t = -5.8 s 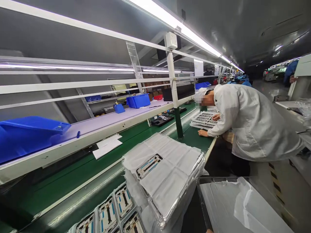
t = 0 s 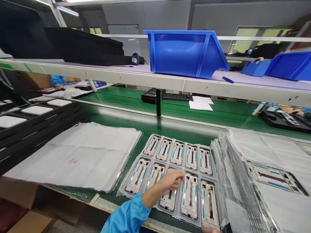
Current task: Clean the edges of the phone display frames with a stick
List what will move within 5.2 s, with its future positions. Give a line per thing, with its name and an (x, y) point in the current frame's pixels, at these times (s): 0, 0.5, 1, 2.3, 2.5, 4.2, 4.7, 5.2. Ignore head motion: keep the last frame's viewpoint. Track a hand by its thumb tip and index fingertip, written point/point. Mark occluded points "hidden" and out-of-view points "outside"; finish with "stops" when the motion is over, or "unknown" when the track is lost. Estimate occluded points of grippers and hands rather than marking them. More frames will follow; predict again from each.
phone display frame with blue strips: (190, 195) (190, 195) (190, 195) (186, 173) (186, 173) (181, 161) (176, 159) (176, 161)
pale pointed cleaning stick: hidden (198, 175) (199, 179) (195, 158) (194, 160) (175, 176) hidden hidden
left hand: (188, 176)/(182, 184) (181, 160)/(180, 164) unknown

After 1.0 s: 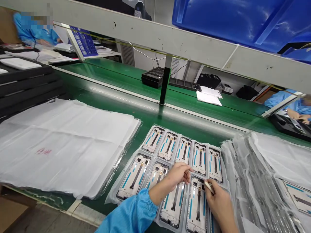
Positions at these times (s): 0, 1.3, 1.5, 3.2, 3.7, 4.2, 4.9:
phone display frame with blue strips: (197, 205) (198, 183) (199, 183) (194, 168) (188, 165) (188, 167) (185, 166)
pale pointed cleaning stick: (209, 187) (210, 165) (208, 167) (182, 182) hidden hidden (199, 187)
right hand: (204, 184)/(204, 184) (201, 162)/(196, 164) (198, 162)/(194, 164) (185, 176)/(182, 169) unknown

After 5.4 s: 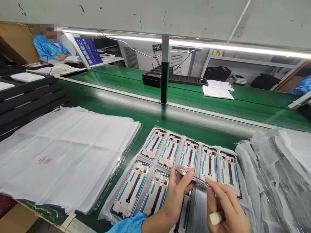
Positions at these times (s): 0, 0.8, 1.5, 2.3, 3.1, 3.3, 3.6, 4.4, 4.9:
phone display frame with blue strips: (193, 178) (193, 179) (188, 179) (189, 177) (187, 176) (188, 175) (188, 176) (193, 180) (196, 176)
pale pointed cleaning stick: (216, 217) (235, 213) (222, 221) (221, 214) (213, 213) (219, 214) (217, 212) (218, 187) (225, 188)
left hand: (190, 170)/(183, 170) (191, 172)/(184, 170) (192, 175)/(186, 173) (191, 174)/(185, 170) (191, 174)/(185, 170) (189, 173)/(184, 168) (190, 174)/(183, 164) (172, 154)/(189, 161) (168, 155)/(195, 160)
right hand: (209, 191)/(204, 180) (206, 189)/(205, 188) (202, 190)/(197, 186) (200, 190)/(197, 181) (201, 190)/(197, 184) (202, 191)/(198, 183) (199, 190)/(198, 184) (206, 178)/(202, 176) (215, 178)/(215, 170)

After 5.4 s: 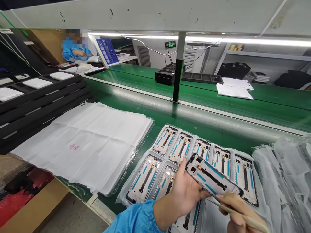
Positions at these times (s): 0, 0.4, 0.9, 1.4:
pale pointed cleaning stick: (238, 215) (225, 206) (221, 207) (233, 215)
right hand: (221, 212)/(211, 197) (211, 197)/(207, 192) (208, 197)/(203, 193) (216, 202)/(210, 194)

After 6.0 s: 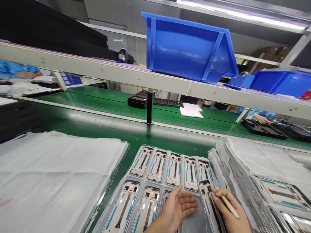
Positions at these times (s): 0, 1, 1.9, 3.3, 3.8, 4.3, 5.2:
phone display frame with blue strips: (212, 207) (192, 200) (185, 194) (189, 186) (188, 184) (189, 184) (177, 185)
pale pointed cleaning stick: (226, 202) (201, 191) (198, 199) hidden (182, 207) (181, 205) (197, 205)
left hand: (180, 182)/(191, 195) (184, 190)/(197, 184) (173, 179)/(187, 179) (174, 172)/(179, 180) (177, 175)/(182, 183) (175, 175)/(180, 182) (178, 178)/(175, 179)
right hand: (213, 195)/(215, 200) (193, 185)/(193, 195) (183, 211)/(188, 196) unknown

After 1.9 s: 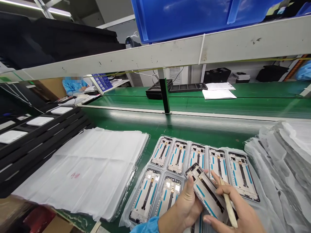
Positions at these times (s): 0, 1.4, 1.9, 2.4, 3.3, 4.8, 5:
phone display frame with blue strips: (208, 193) (213, 184) (212, 182) (212, 183) (197, 181) (199, 183) (199, 183)
pale pointed cleaning stick: (227, 203) hidden (205, 205) (204, 203) (225, 211) (221, 211) (221, 211)
left hand: (190, 175)/(211, 175) (193, 166)/(200, 175) (196, 170)/(205, 179) (192, 171)/(202, 177) (197, 174)/(197, 173) (199, 176)/(200, 176) (199, 177)/(200, 177)

